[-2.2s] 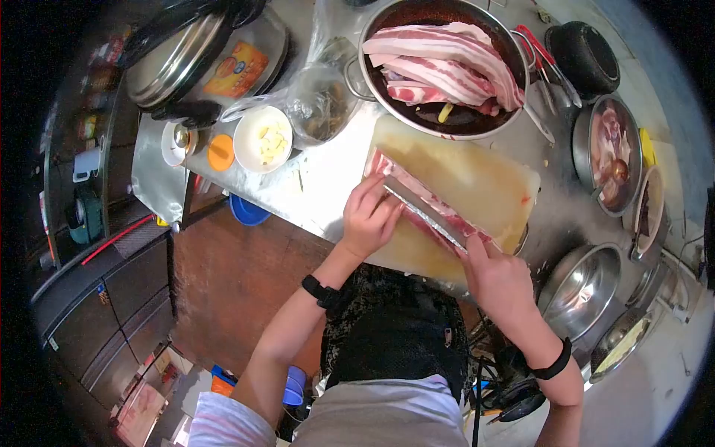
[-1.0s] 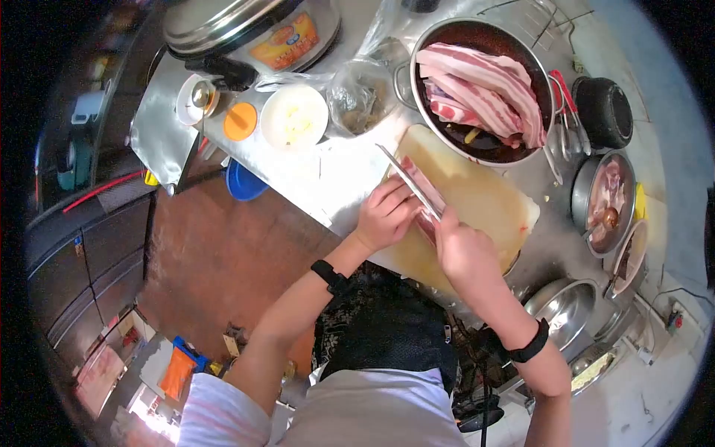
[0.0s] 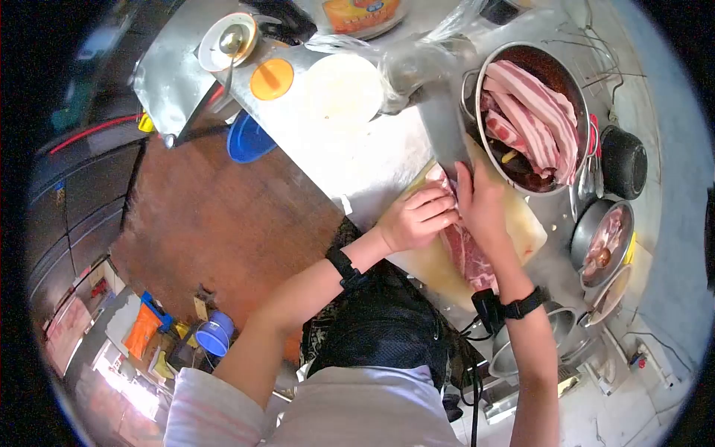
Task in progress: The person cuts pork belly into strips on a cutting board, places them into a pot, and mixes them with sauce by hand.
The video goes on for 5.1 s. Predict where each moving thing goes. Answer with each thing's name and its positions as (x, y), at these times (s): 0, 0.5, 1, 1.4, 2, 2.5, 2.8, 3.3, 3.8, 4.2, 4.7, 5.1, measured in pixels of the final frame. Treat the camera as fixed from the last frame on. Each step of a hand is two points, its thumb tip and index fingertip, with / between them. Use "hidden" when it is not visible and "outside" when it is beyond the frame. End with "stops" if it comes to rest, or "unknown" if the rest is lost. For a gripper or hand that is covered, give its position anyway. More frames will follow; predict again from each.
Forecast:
steel cleaver: (445, 129) (492, 244) (485, 253) (465, 211) (442, 113) (503, 224) (490, 271) (476, 226) (461, 138) (519, 228) (492, 282) (478, 243)
lean pork belly slab: (460, 232) (467, 235) (465, 232) (464, 224) (461, 247) (475, 247) (470, 247) (465, 235) (465, 234) (469, 248) (468, 245) (463, 236)
left hand: (442, 222)/(451, 217) (453, 247)/(463, 238) (450, 246)/(456, 238) (449, 245)/(457, 235) (447, 244)/(455, 239) (459, 258)/(469, 250) (455, 265)/(463, 257) (456, 263)/(466, 255) (457, 262)/(464, 258) (458, 270)/(470, 261) (461, 274)/(472, 270) (460, 271)/(470, 268)
right hand: (456, 170)/(464, 172) (508, 294)/(517, 294) (500, 303)/(508, 298) (484, 271)/(494, 268) (450, 160)/(459, 152) (514, 277)/(521, 276) (500, 312)/(507, 311) (487, 272)/(494, 268) (472, 174)/(479, 175) (526, 275)/(531, 271) (498, 319)/(504, 320) (486, 279)/(493, 279)

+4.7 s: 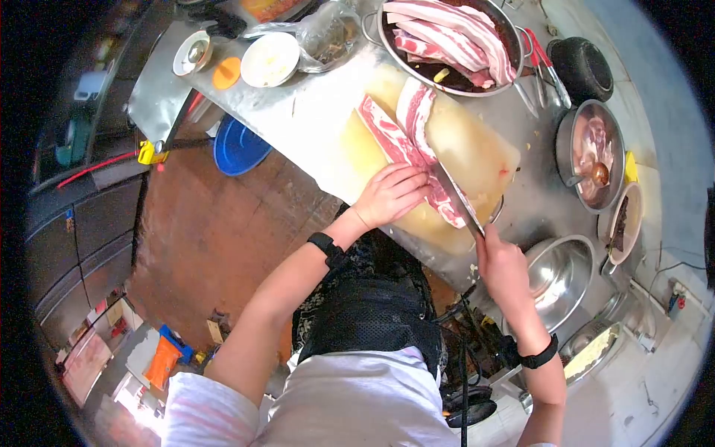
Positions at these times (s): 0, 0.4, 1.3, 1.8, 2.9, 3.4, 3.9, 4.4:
steel cleaver: (456, 196) (422, 151) (433, 124) (464, 205) (390, 106) (408, 104) (473, 179) (466, 221)
lean pork belly slab: (418, 162) (410, 155) (415, 162) (414, 166) (403, 156) (411, 157) (417, 168) (414, 166)
left hand: (421, 199)/(429, 188) (419, 196)/(428, 188) (423, 203)/(433, 192) (431, 210)/(448, 201) (437, 220)/(442, 209) (459, 230)/(465, 222) (427, 221)/(443, 206) (429, 217)/(440, 209)
right hand: (477, 240)/(487, 241) (444, 188)/(455, 191) (462, 172)/(471, 167) (485, 244)/(494, 246) (414, 136)/(425, 138) (436, 130)/(448, 133) (486, 222)/(493, 221) (481, 266)/(488, 267)

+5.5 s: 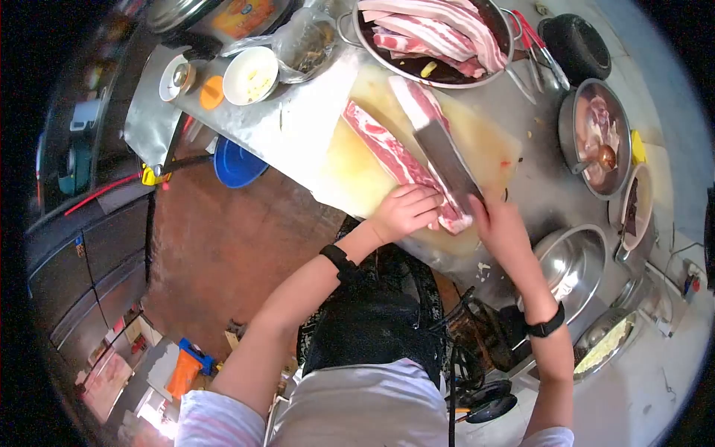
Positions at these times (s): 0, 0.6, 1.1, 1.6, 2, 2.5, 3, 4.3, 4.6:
steel cleaver: (447, 165) (479, 241) (437, 171) (471, 151) (476, 245) (442, 185) (468, 235) (488, 226) (492, 232)
lean pork belly slab: (404, 164) (406, 168) (401, 167) (403, 164) (405, 164) (401, 164) (406, 167) (413, 178) (410, 175)
fatty pork belly strip: (427, 117) (427, 117) (427, 117) (454, 150) (448, 137) stops
left hand: (433, 221)/(438, 211) (437, 229)/(454, 221) (435, 232)/(448, 224) (438, 230)/(451, 222) (438, 230)/(450, 222) (438, 232)/(448, 225) (438, 230)/(450, 225) (400, 161)/(404, 150) (392, 156)/(395, 147)
right hand: (474, 198)/(480, 196) (498, 281)/(506, 284) (456, 222)/(464, 218) (486, 194)/(495, 194) (492, 282)/(497, 282) (457, 228)/(469, 204) (481, 275)/(487, 267) (493, 267)/(497, 266) (497, 271)/(500, 271)

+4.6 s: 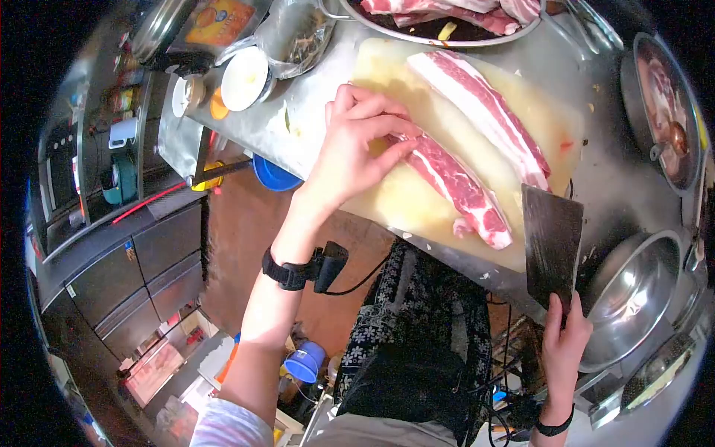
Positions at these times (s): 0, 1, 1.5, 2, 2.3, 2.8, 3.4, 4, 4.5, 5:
steel cleaver: (552, 244) (546, 239) (528, 240) (527, 248) (539, 236) (567, 247) (542, 233) (456, 161) (411, 124) (401, 120)
lean pork belly slab: (440, 170) (427, 156) (427, 156) (427, 156) (427, 156) (427, 156) (427, 156) (431, 157) stops
small pork scrap: (461, 228) (461, 228) (461, 228) (461, 228) (461, 228) (379, 249) (367, 230) hidden hidden hidden
left hand: (408, 147)/(410, 134) (344, 165)/(365, 156) (335, 194)/(333, 188) (328, 226)/(333, 209) (418, 237)/(413, 216) (381, 253)/(380, 246) (363, 237)/(362, 228) (343, 121)/(331, 109) (360, 122)/(339, 99) (364, 125)/(343, 103)
right hand: (555, 299)/(560, 298) (549, 300)/(554, 304) (536, 302)/(542, 302) (534, 308)/(538, 307) (542, 304)/(546, 303) (562, 308)/(563, 305) (553, 303)/(557, 290) (495, 241)/(499, 214) (459, 184)/(470, 176) (438, 168)/(450, 157)

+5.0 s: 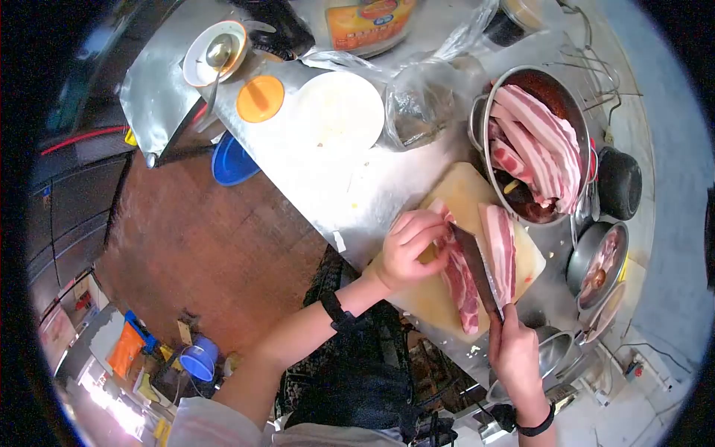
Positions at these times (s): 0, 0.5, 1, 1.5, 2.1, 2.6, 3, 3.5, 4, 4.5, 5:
steel cleaver: (476, 268) (472, 263) (459, 234) (438, 188) (443, 171) (525, 203) (542, 187) (496, 284) (492, 296) (492, 291) (490, 286)
left hand: (442, 249)/(443, 232) (441, 246)/(443, 235) (440, 246)/(441, 231) (439, 246)/(439, 233) (441, 248)/(441, 236) (441, 260)/(444, 250) (445, 241)/(461, 215) (440, 247)/(452, 211) (454, 268)/(464, 259) (446, 260)/(461, 258) (449, 261)/(459, 257)
right hand: (497, 320)/(504, 316) (488, 316)/(498, 309) (481, 288)/(492, 284) (457, 242)/(470, 218) (453, 225)/(462, 222) (511, 264)/(513, 256) (528, 246)/(530, 241) (508, 330)/(514, 319) (510, 340)/(515, 341) stops

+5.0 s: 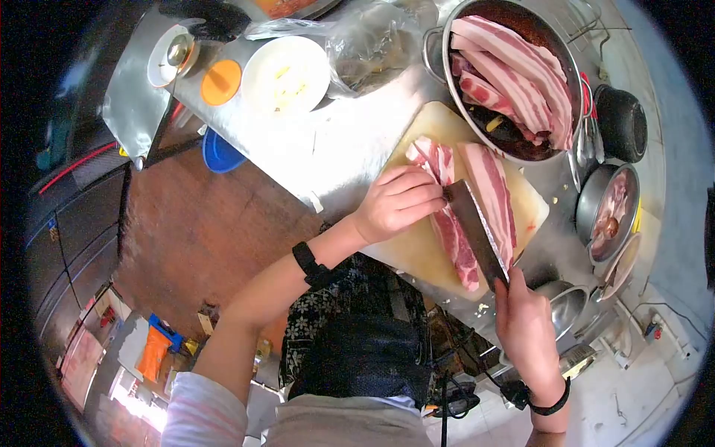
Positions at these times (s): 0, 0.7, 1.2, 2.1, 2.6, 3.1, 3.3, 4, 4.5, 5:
steel cleaver: (476, 231) (424, 140) (428, 85) (479, 252) (467, 219) (430, 150) (426, 122) (479, 249) (474, 256) (434, 176)
lean pork belly slab: (449, 223) (442, 218) (451, 224) (459, 236) (453, 230) (423, 177) (424, 178) (459, 238) (456, 233) (426, 192)
left hand: (427, 208)/(437, 201) (425, 209)/(432, 202) (428, 211)/(436, 204) (441, 230)/(448, 222) (434, 224)/(446, 221) (429, 231)/(435, 223) (431, 232)/(436, 226) (441, 241)/(455, 236) (436, 236)/(450, 234) (434, 241)/(441, 235)
right hand: (503, 288)/(511, 292) (451, 200)/(461, 197) (447, 132)/(458, 138) (497, 301)/(507, 303) (490, 274)/(497, 271) (449, 205)/(461, 202) (442, 175)/(455, 166) (496, 298)/(504, 298) (491, 311)/(497, 305) (450, 225)/(462, 222)

